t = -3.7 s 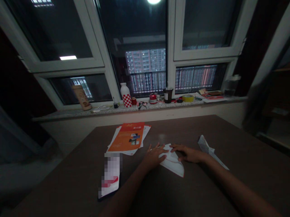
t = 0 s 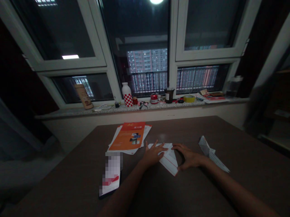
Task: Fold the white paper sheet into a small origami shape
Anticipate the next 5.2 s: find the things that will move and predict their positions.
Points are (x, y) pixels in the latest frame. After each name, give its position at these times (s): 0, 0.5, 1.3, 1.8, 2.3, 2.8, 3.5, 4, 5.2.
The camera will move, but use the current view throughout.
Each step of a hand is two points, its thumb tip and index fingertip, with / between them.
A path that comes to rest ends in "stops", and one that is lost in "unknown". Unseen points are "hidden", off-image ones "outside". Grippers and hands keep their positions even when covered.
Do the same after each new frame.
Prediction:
right hand: (180, 172)/(172, 150) (176, 155)/(175, 157) (174, 149)/(170, 146) (173, 148)/(170, 143) (173, 148)/(170, 144) (174, 152)/(171, 145) (178, 166)/(172, 149) (178, 167)/(172, 149) (173, 147)/(170, 145)

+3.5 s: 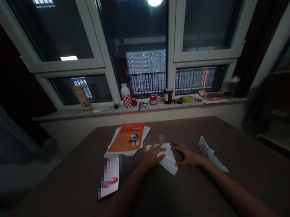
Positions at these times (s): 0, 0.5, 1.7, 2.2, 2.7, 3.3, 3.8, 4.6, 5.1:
right hand: (177, 166)/(171, 149) (178, 168)/(171, 149) (172, 148)/(169, 146) (172, 147)/(169, 144) (171, 150)/(170, 146) (175, 161)/(170, 147) (178, 168)/(171, 147) (178, 168)/(171, 148) (174, 156)/(167, 152)

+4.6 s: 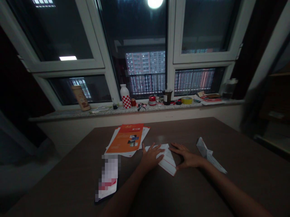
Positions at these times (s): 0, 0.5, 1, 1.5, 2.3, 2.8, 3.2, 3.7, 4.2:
left hand: (163, 156)/(165, 150) (161, 154)/(164, 149) (161, 157)/(163, 152) (163, 168)/(164, 156) (163, 164)/(163, 157) (161, 156)/(162, 155) (161, 154)/(162, 152) stops
right hand: (177, 170)/(169, 149) (172, 158)/(166, 154) (175, 158)/(164, 156) (173, 158)/(166, 157) (169, 161)/(166, 158) (169, 155)/(170, 156) (167, 151)/(170, 152) (170, 149)/(171, 150) (170, 149)/(171, 150)

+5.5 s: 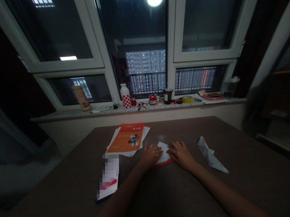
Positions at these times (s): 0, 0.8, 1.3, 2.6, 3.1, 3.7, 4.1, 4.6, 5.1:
left hand: (162, 154)/(164, 154) (164, 160)/(166, 156) (163, 156)/(164, 154) (165, 155)/(164, 152) (164, 156)/(165, 151) (164, 156)/(165, 151) (164, 159)/(165, 151) (164, 155)/(163, 148) (164, 154)/(163, 148)
right hand: (170, 154)/(168, 153) (170, 155)/(166, 148) (169, 155)/(164, 149) (170, 150)/(168, 151) (170, 153)/(169, 150) (170, 158)/(168, 151) (171, 156)/(168, 151) (170, 154)/(168, 152) (171, 160)/(168, 153)

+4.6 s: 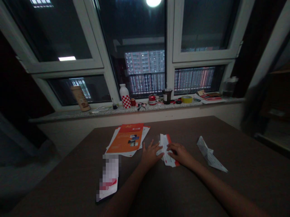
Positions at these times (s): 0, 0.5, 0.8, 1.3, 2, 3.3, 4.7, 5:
white folded paper sheet with a red stripe: (166, 151) (166, 151) (166, 151) (166, 152) (166, 152) (166, 158) (167, 160) (167, 160)
right hand: (170, 154)/(167, 151) (171, 160)/(168, 152) (170, 157)/(168, 153) (173, 165)/(166, 155) (171, 162)/(167, 155) (171, 157)/(167, 155) (170, 151)/(166, 149) (170, 152)/(166, 149)

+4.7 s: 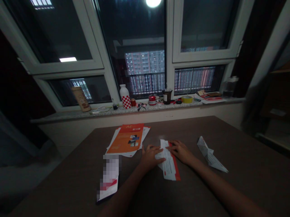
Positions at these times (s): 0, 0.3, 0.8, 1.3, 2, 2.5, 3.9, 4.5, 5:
white folded paper sheet with a red stripe: (167, 160) (167, 160) (167, 165) (167, 165) (167, 165) (168, 163) (167, 159) (167, 153) (167, 153)
right hand: (170, 151)/(166, 149) (170, 152)/(166, 149) (169, 154)/(166, 152) (169, 150)/(165, 146) (169, 148)/(166, 141) (168, 152)/(167, 147) (169, 158)/(167, 148) (170, 152)/(167, 146) (172, 161)/(168, 149)

